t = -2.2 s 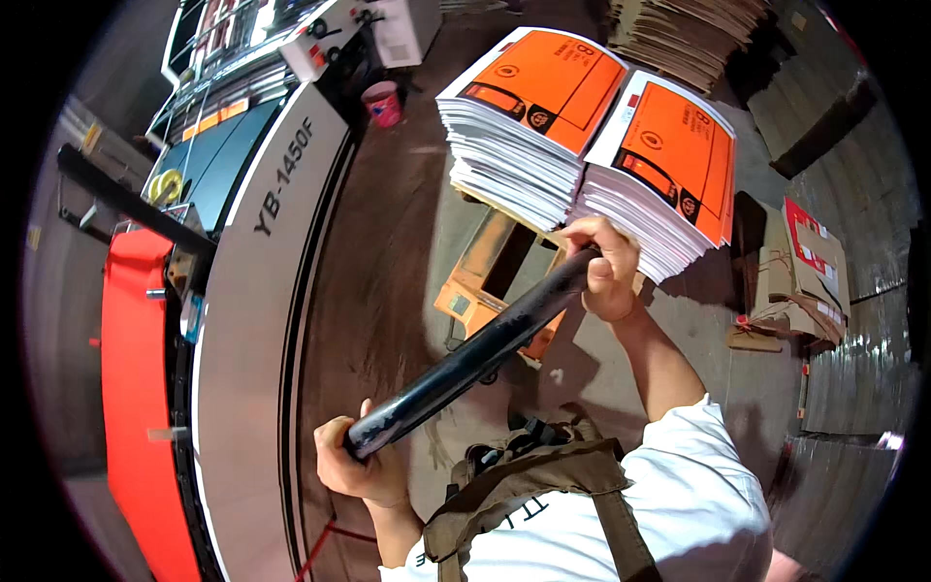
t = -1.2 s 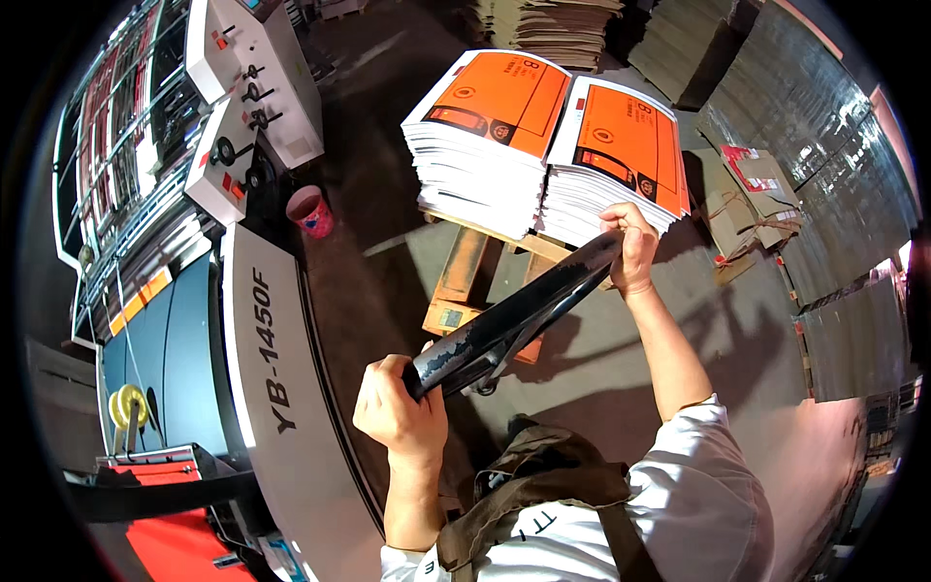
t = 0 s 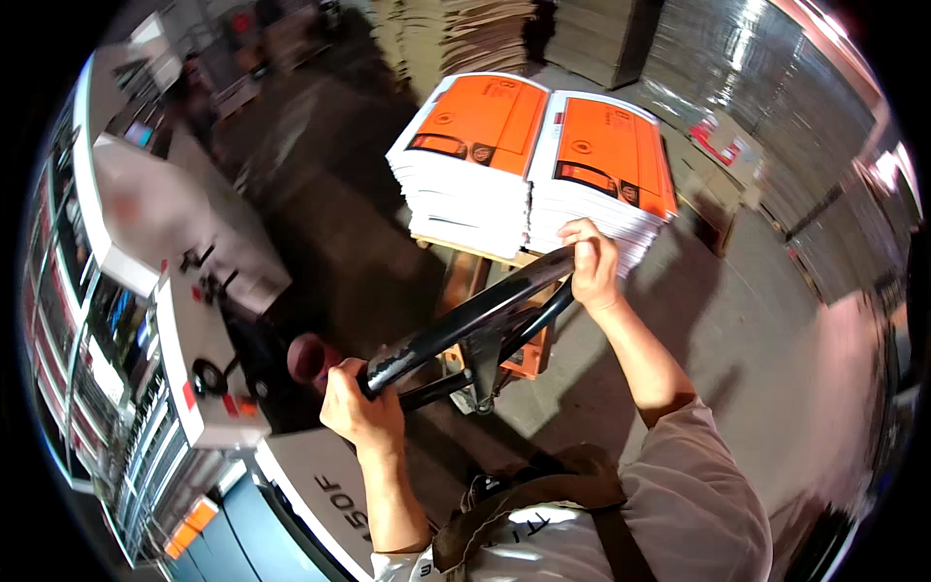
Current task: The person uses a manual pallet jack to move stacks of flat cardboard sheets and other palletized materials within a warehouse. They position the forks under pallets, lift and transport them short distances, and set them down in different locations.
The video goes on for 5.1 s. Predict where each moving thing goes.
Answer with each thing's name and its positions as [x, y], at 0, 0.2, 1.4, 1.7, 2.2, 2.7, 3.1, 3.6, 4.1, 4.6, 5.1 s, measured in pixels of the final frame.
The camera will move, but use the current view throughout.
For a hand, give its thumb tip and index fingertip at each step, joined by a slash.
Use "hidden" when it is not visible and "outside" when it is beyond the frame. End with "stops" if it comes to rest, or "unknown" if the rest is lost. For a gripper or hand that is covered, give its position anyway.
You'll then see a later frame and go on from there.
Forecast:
orange pallet jack with black handle: [492, 342] [458, 308] [463, 178] [458, 152] [446, 127] [480, 105] [500, 99] [457, 75] [455, 68] [466, 56] [468, 45]
pallet of orange printed sheets: [531, 167] [521, 163] [525, 126] [526, 119] [532, 109] [541, 99] [554, 98] [544, 73] [546, 69] [550, 64] [549, 59]
left hand: [379, 352]/[362, 365] [345, 296]/[324, 305] [351, 138]/[341, 130] [376, 115]/[367, 107] [410, 85]/[401, 79] [414, 63]/[408, 58] [425, 52]/[419, 48] [451, 36]/[445, 29] [462, 22]/[456, 16] [467, 19]/[462, 15] [468, 19]/[464, 16]
right hand: [576, 235]/[565, 234] [541, 222]/[539, 222] [479, 101]/[487, 106] [494, 85]/[499, 91] [508, 66]/[514, 80] [501, 50]/[509, 60] [506, 40]/[514, 50] [539, 39]/[539, 43] [540, 25]/[541, 36] [537, 20]/[536, 30] [520, 20]/[515, 34]

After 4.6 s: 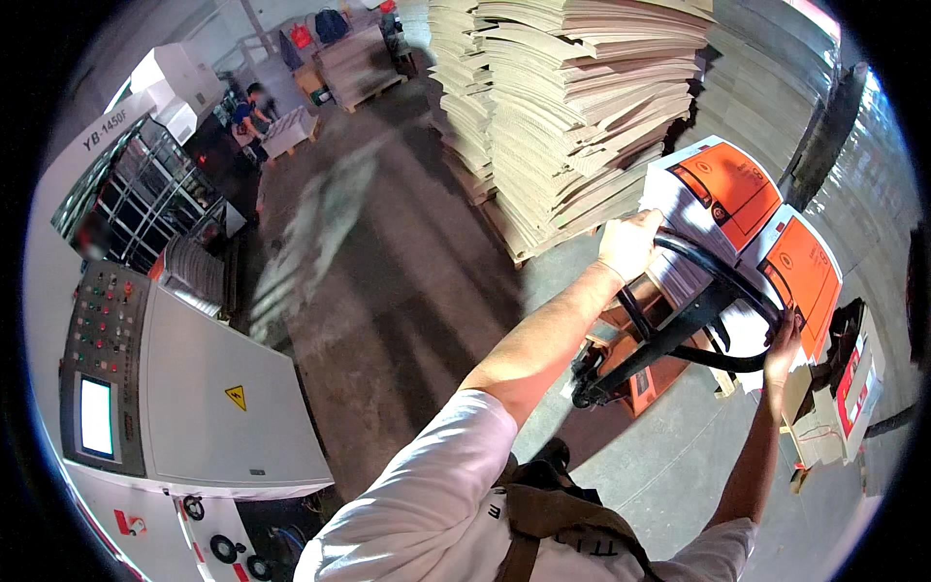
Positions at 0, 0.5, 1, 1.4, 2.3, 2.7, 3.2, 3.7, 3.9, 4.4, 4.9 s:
orange pallet jack with black handle: [630, 367] [646, 322] [665, 295] [641, 305] [655, 272] [675, 285] [687, 354] [694, 333] [652, 326] [590, 398] [567, 494]
pallet of orange printed sheets: [742, 255] [739, 220] [742, 217] [719, 251] [735, 199] [751, 212] [756, 255] stops
left hand: [665, 244]/[656, 229] [663, 224]/[657, 210] [661, 212]/[650, 192] [665, 199]/[658, 185] [663, 212]/[654, 194] [657, 213]/[650, 192] [624, 181]/[617, 171] [630, 215]/[625, 201] [576, 298]/[583, 280] [475, 471]/[474, 461] [423, 556]/[423, 550]
right hand: [793, 311]/[776, 319] [762, 274]/[738, 301] [761, 243]/[739, 267] [738, 265]/[746, 266] [726, 280]/[743, 286] [722, 279]/[741, 277] [703, 258]/[725, 271] [707, 297]/[730, 299] [654, 399]/[682, 389] [521, 537]/[557, 515] outside

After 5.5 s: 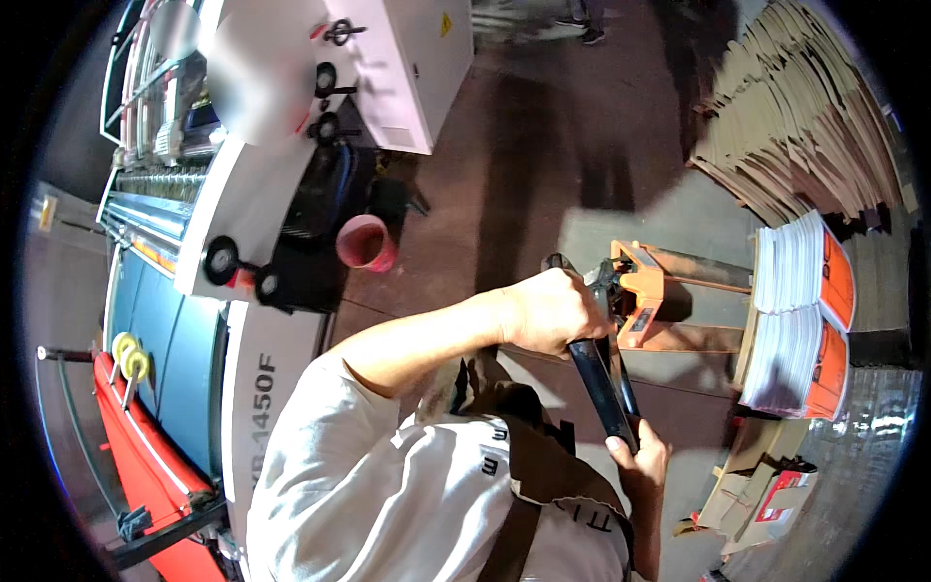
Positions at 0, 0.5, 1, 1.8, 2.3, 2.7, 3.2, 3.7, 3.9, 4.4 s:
orange pallet jack with black handle: [637, 294] [518, 445] outside outside outside outside outside outside outside outside
left hand: [575, 343]/[581, 332] [426, 502]/[435, 497] outside outside outside outside outside outside outside outside
right hand: [606, 439]/[625, 422] [492, 558]/[518, 546] outside outside outside outside outside outside outside outside

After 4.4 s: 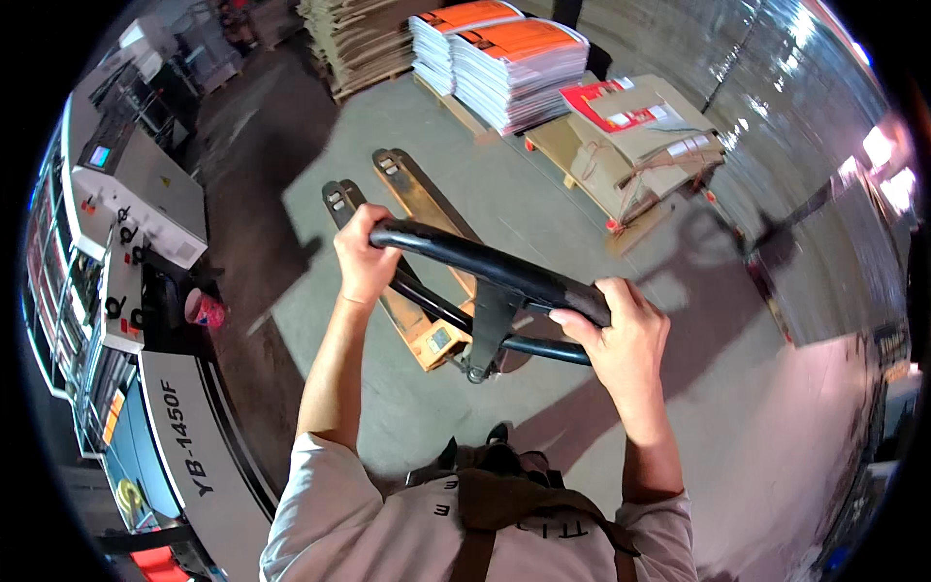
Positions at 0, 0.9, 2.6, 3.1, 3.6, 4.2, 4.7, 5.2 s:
orange pallet jack with black handle: [458, 323] [449, 69] [254, 55] [240, 55] [238, 53] [235, 47] [229, 45] [224, 50]
left hand: [400, 232]/[385, 225] [393, 79]/[384, 71] [223, 73]/[219, 72] [219, 66]/[215, 66] [228, 54]/[224, 54] [222, 51]/[220, 51] [219, 53]/[216, 53] [199, 67]/[197, 67]
right hand: [552, 316]/[598, 295] [477, 30]/[488, 29] [252, 38]/[261, 35] [242, 39]/[250, 36] [248, 33]/[254, 29] [242, 32]/[246, 28] [233, 35]/[236, 33] [210, 48]/[213, 48]

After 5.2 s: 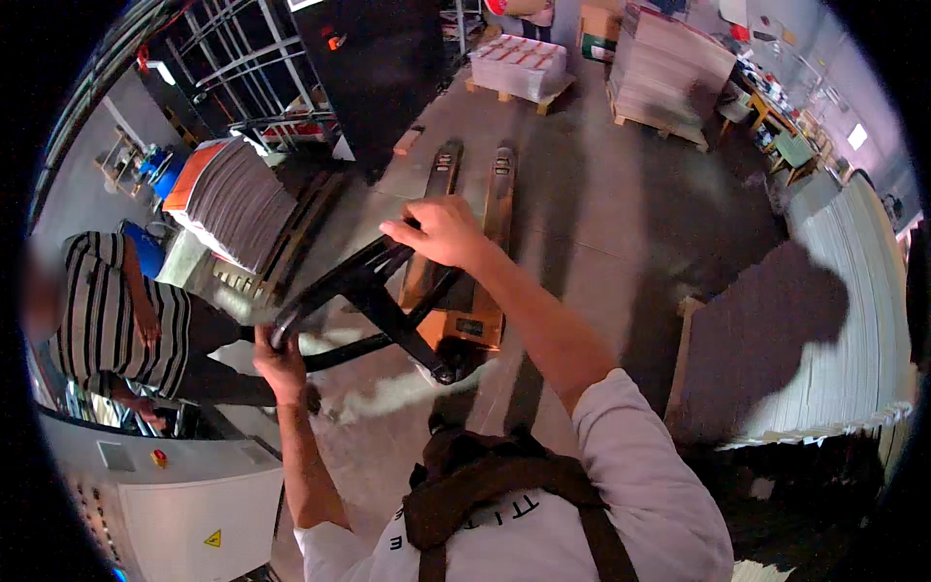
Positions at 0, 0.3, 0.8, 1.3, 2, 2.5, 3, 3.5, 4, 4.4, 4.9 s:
orange pallet jack with black handle: [454, 332] [404, 256] [378, 175] [395, 106] [413, 70] [425, 52] [431, 44] [458, 37] [451, 39] [446, 31] [453, 35]
left hand: [291, 330]/[278, 329] [266, 254]/[256, 252] [265, 161]/[264, 155] [336, 86]/[330, 87] [380, 68]/[374, 62] [391, 45]/[387, 41] [412, 27]/[409, 23] [422, 15]/[419, 13] [431, 13]/[428, 11] [434, 13]/[431, 10] [421, 18]/[419, 14]
right hand: [386, 229]/[414, 228] [345, 167]/[372, 168] [324, 133]/[347, 128] [357, 97]/[374, 92] [463, 36]/[470, 49] [463, 19]/[468, 29] [470, 8]/[475, 18] [473, 0]/[478, 10] [462, 3]/outside [460, 22]/[472, 13] [465, 5]/[476, 8]

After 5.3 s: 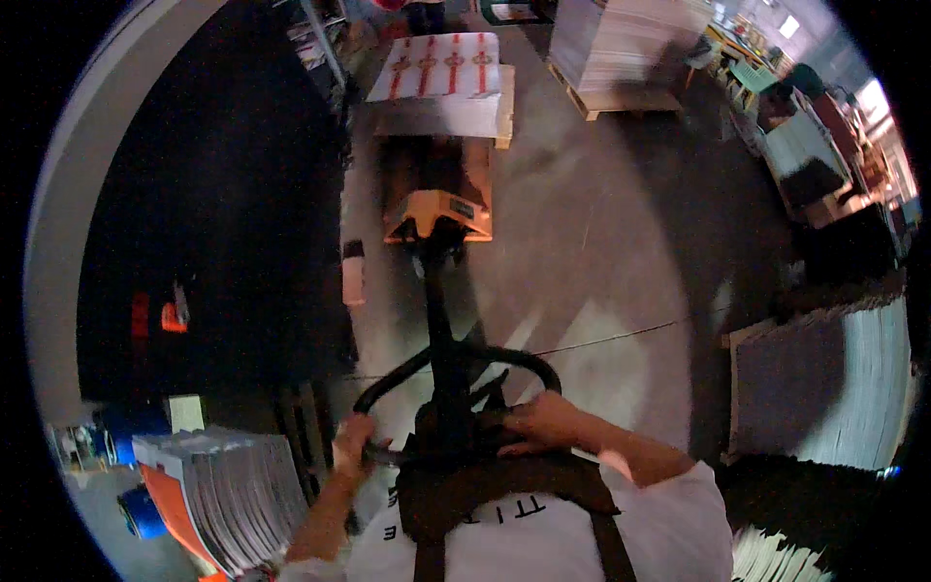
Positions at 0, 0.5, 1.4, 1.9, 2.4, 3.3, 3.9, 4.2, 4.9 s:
orange pallet jack with black handle: [438, 218] [423, 239] [392, 306] [424, 292] [424, 284] [421, 247] [417, 250] [426, 277] [422, 263]
pallet of white sheets with red stripes: [439, 84] [418, 106] [379, 179] [419, 157] [417, 144] [416, 113] [407, 113] [423, 130] [415, 117]
left hand: [382, 437]/[371, 427] [433, 479]/[432, 468] [437, 426]/[433, 417] [416, 402]/[407, 394] [414, 415]/[408, 410] [447, 479]/[445, 473] [445, 479]/[447, 474] [402, 391]/[388, 379] [401, 438]/[400, 435]
right hand: [502, 445]/[509, 418] [517, 471]/[531, 447] [528, 407]/[533, 391] [502, 374]/[522, 356] [498, 389]/[520, 376] [513, 460]/[530, 454] [509, 460]/[526, 453] [489, 352]/[506, 345] [489, 414]/[509, 405]

